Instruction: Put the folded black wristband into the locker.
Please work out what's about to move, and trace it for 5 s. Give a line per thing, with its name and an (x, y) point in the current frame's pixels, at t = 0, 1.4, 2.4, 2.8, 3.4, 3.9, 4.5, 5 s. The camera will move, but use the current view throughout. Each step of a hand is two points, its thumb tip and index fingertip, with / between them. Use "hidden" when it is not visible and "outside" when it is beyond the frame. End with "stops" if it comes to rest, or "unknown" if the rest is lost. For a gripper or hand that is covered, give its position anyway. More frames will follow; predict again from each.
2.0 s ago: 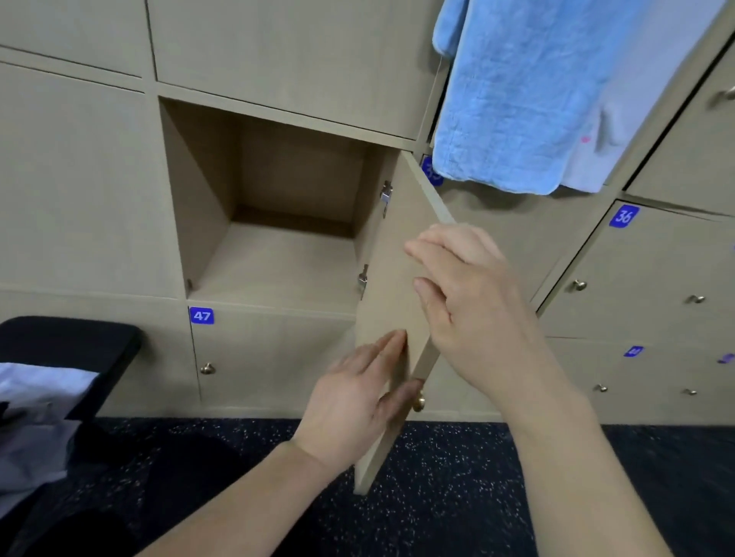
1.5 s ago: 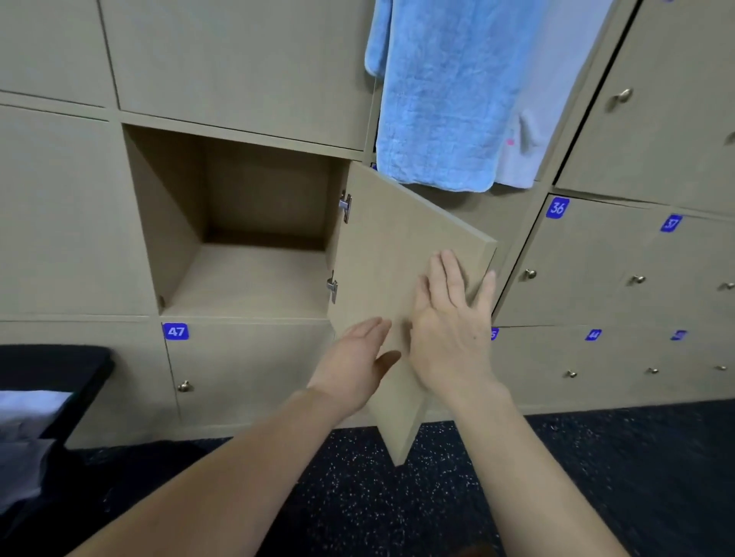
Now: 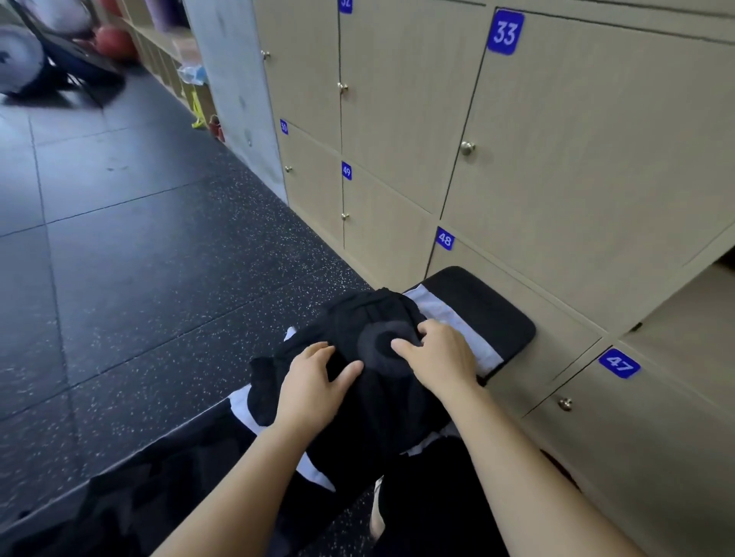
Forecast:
black wristband with gray ring: (385, 356) (699, 279) outside outside outside outside outside outside
left hand: (361, 361)/(333, 345) (663, 195)/(666, 216) outside outside outside outside outside outside
right hand: (395, 340)/(416, 348) outside outside outside outside outside outside outside

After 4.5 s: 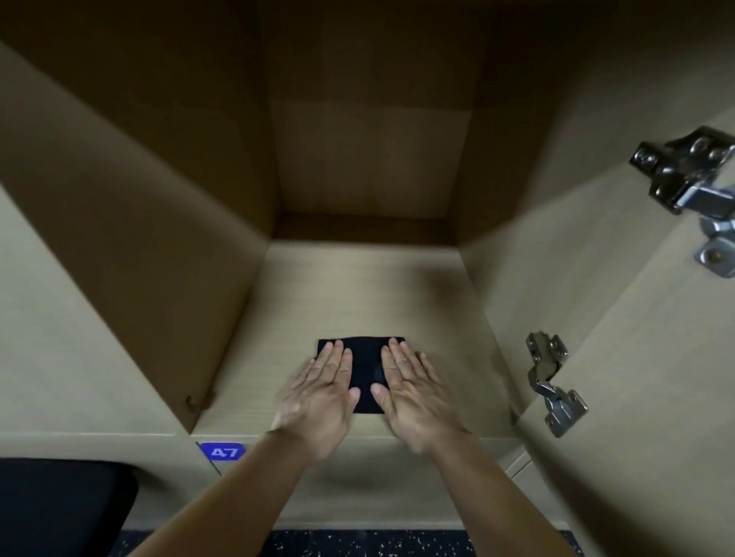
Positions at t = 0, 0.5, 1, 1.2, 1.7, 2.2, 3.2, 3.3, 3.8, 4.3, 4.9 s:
black wristband with gray ring: (364, 372) (351, 392) stops
left hand: (362, 380)/(349, 337) (251, 423)/(241, 357) unknown
right hand: (379, 377)/(385, 335) (348, 399)/(350, 374) unknown

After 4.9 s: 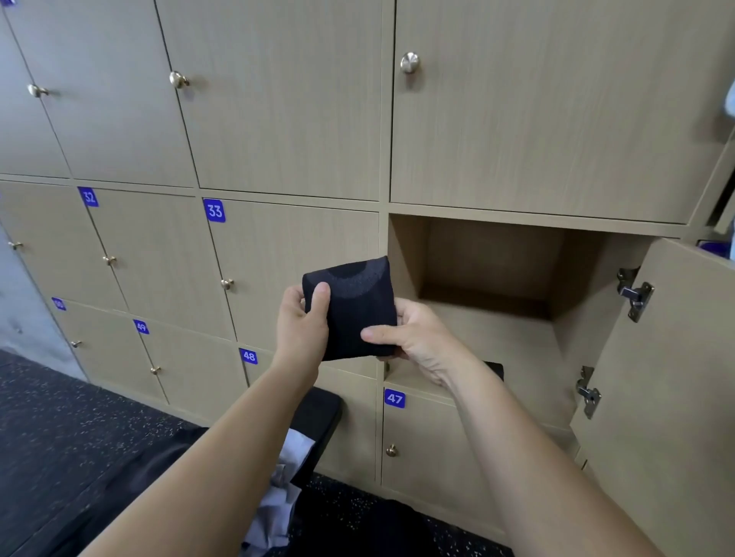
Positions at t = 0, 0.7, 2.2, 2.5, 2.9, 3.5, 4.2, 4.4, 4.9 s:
black wristband with gray ring: (353, 308) (383, 362) (479, 365) (474, 383) (473, 390) (472, 392) (480, 372) stops
left hand: (321, 282)/(324, 290) (369, 327)/(354, 331) (460, 349)/(466, 346) (456, 364)/(457, 357) (457, 371)/(451, 354) (467, 375)/(461, 355) (381, 376)/(371, 343) (304, 410)/(293, 376) (106, 520)/(89, 484)
right hand: (360, 331)/(361, 309) (398, 360)/(394, 350) (501, 358)/(503, 360) (495, 373)/(493, 371) (494, 376)/(498, 372) (484, 377)/(487, 364) (430, 366)/(434, 354) (365, 395)/(370, 380) (234, 466)/(244, 460)

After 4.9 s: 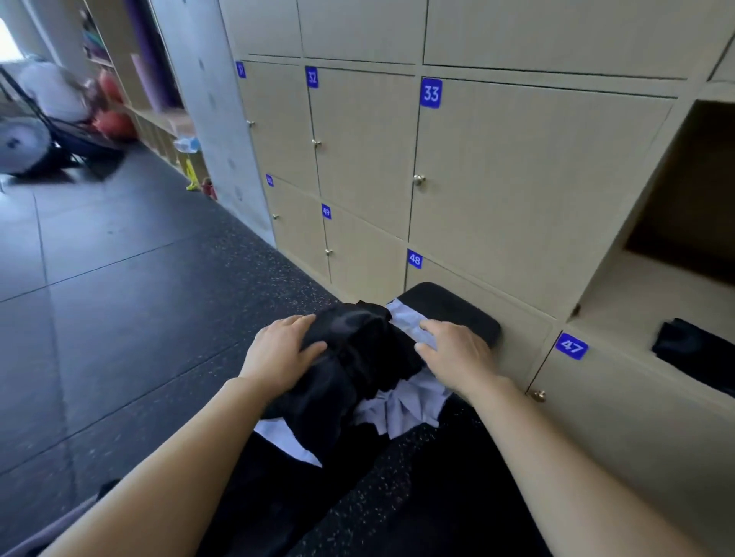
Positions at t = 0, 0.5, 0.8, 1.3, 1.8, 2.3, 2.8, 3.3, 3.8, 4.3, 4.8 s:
black wristband with gray ring: (373, 339) (355, 327) (356, 331) (358, 300) (408, 241) (433, 220) (471, 245) (499, 229) (532, 269) (664, 334) (715, 350)
left hand: (325, 340)/(313, 311) (328, 340)/(322, 332) (329, 343)/(323, 334) (327, 285)/(332, 316) (371, 193)/(359, 234) (399, 146)/(382, 190) (478, 197)/(475, 170) (480, 200)/(486, 209) (494, 215)/(479, 255) (625, 318)/(635, 320) (692, 331)/(699, 329)
right hand: (423, 339)/(429, 339) (368, 304)/(377, 317) (368, 324)/(373, 328) (378, 269)/(373, 266) (439, 204)/(439, 208) (475, 170)/(486, 180) (478, 174)/(486, 173) (551, 179)/(575, 218) (581, 229)/(616, 269) (721, 331)/outside outside

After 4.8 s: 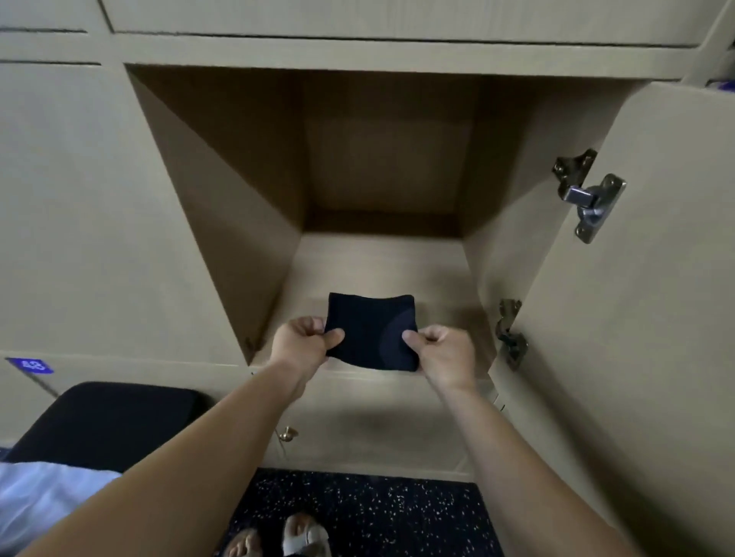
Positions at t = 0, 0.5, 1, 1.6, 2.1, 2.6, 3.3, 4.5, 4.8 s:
black wristband with gray ring: (371, 331) (376, 317) (375, 323) (371, 326) (371, 340) stops
left hand: (337, 332)/(340, 329) (350, 315)/(356, 310) (351, 313)/(349, 293) (358, 324)/(350, 300) (229, 369)/(216, 314) outside outside unknown
right hand: (402, 333)/(405, 346) (404, 315)/(408, 327) (398, 315)/(407, 295) (381, 322)/(396, 303) (315, 314)/(330, 307) outside outside unknown

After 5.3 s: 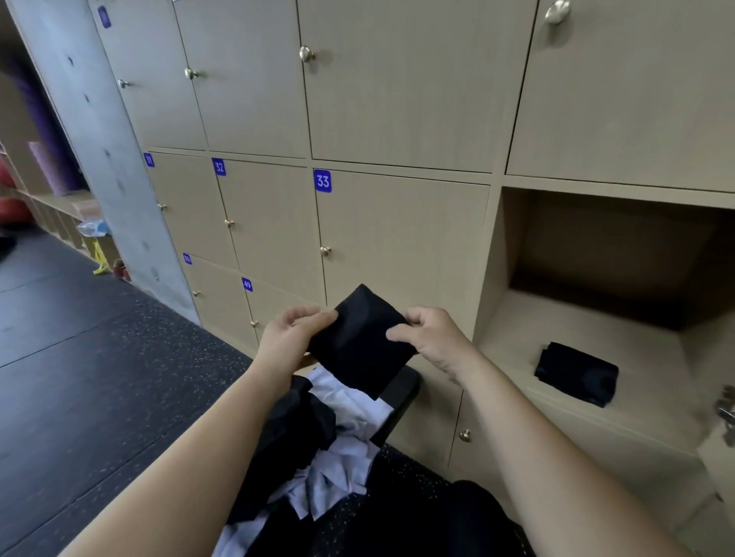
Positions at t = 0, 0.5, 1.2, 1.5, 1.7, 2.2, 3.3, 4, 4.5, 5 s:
black wristband with gray ring: (362, 340) (451, 350) (579, 390) (593, 358) (589, 361) (577, 371) (573, 370) (573, 370) (573, 370) hidden
left hand: (335, 314)/(326, 318) (420, 312)/(430, 336) (551, 385)/(557, 383) (561, 348)/(572, 349) (560, 349)/(573, 345) (550, 362)/(552, 352) (554, 354)/(551, 327) (306, 405)/(295, 368) (222, 450)/(217, 429) (256, 401)/(245, 400)
right hand: (386, 336)/(386, 338) (469, 339)/(463, 330) (607, 395)/(608, 403) (621, 365)/(618, 362) (617, 365)/(616, 362) (605, 371)/(612, 367) (596, 360)/(599, 352) (388, 392)/(397, 364) (309, 413)/(314, 414) (280, 411)/(300, 418)

